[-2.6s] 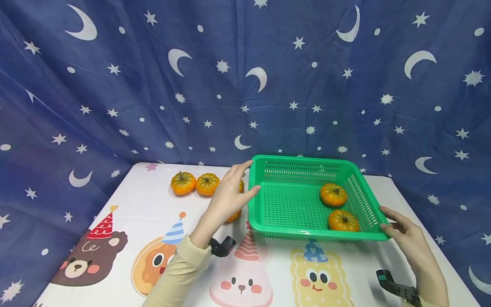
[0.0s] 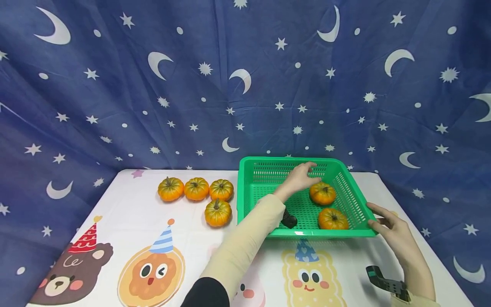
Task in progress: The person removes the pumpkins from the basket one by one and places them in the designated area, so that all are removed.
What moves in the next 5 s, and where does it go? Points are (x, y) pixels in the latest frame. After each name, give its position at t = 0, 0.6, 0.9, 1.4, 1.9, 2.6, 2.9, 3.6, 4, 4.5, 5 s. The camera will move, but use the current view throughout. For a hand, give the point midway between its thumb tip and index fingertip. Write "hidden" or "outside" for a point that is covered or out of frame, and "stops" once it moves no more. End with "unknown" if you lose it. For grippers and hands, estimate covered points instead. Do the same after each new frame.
small orange pumpkin: (323, 194) (323, 194) (323, 194) (323, 193) (323, 193) (323, 190) (327, 188) (332, 186) (331, 180) (333, 175) (332, 180)
left hand: (319, 171) (322, 181) (323, 186) (322, 191) (321, 192) (322, 188) (325, 186) (330, 184) (330, 179) (330, 175) (330, 179)

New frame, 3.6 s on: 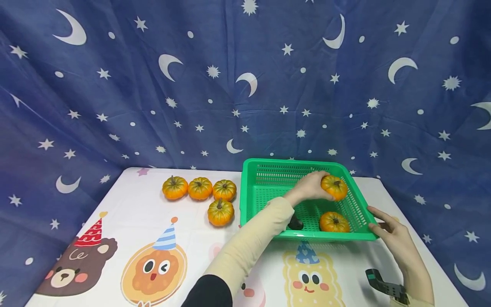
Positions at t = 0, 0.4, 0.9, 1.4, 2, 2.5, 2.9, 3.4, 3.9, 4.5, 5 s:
small orange pumpkin: (334, 188) (333, 183) (335, 178) (335, 182) (327, 197) (309, 206) (294, 211) (269, 214) (244, 211) (220, 203) (203, 200)
left hand: (332, 187) (332, 182) (333, 178) (332, 182) (324, 196) (306, 204) (291, 209) (266, 213) (241, 211) (216, 203) (199, 200)

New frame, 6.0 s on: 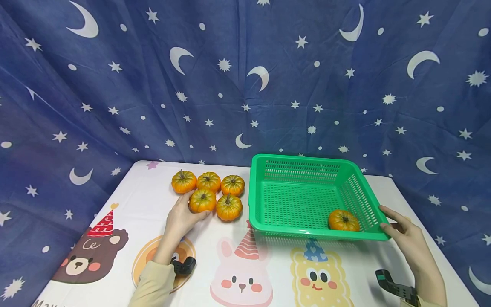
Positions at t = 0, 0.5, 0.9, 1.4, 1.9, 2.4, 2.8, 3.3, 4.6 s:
left hand: (199, 201) (199, 202) (198, 202) (199, 202) (198, 201) (195, 194) (197, 188) (211, 177) (283, 163)

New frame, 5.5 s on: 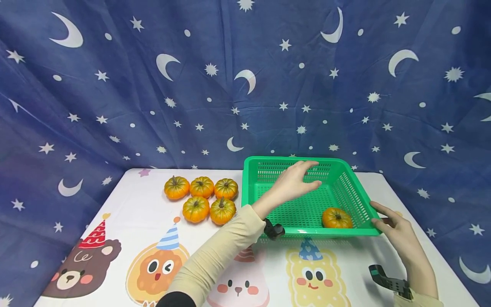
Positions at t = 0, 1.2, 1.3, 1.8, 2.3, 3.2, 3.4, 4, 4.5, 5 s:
small orange pumpkin: (337, 219) (337, 219) (337, 219) (337, 219) (338, 220) (337, 219) (335, 218) (331, 214) (329, 213) (327, 206)
left hand: (320, 172) (335, 193) (335, 196) (336, 209) (337, 218) (334, 218) (332, 216) (327, 212) (327, 212) (324, 205)

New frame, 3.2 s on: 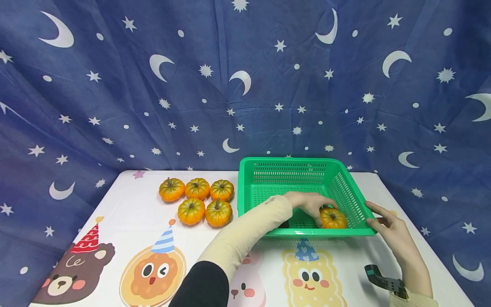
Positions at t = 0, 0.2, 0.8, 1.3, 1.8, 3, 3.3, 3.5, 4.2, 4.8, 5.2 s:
small orange pumpkin: (333, 219) (331, 218) (326, 214) (325, 213) (322, 207) (321, 188) (321, 186) (321, 187) (314, 196) (301, 205) (287, 208)
left hand: (330, 219) (327, 217) (323, 212) (323, 212) (320, 206) (320, 188) (319, 187) (319, 188) (311, 197) (299, 206) (286, 207)

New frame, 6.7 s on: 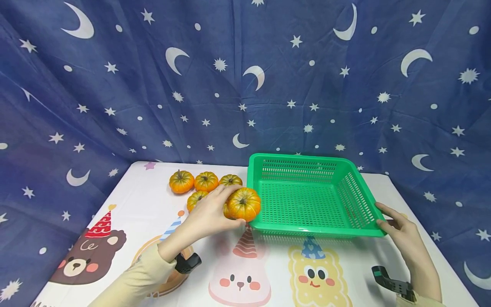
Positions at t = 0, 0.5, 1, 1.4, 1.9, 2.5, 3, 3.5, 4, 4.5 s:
small orange pumpkin: (244, 205) (227, 201) (210, 195) (198, 193) (186, 194) (174, 195) (172, 200) stops
left hand: (242, 204) (224, 201) (208, 195) (196, 193) (184, 194) (172, 194) (170, 199) stops

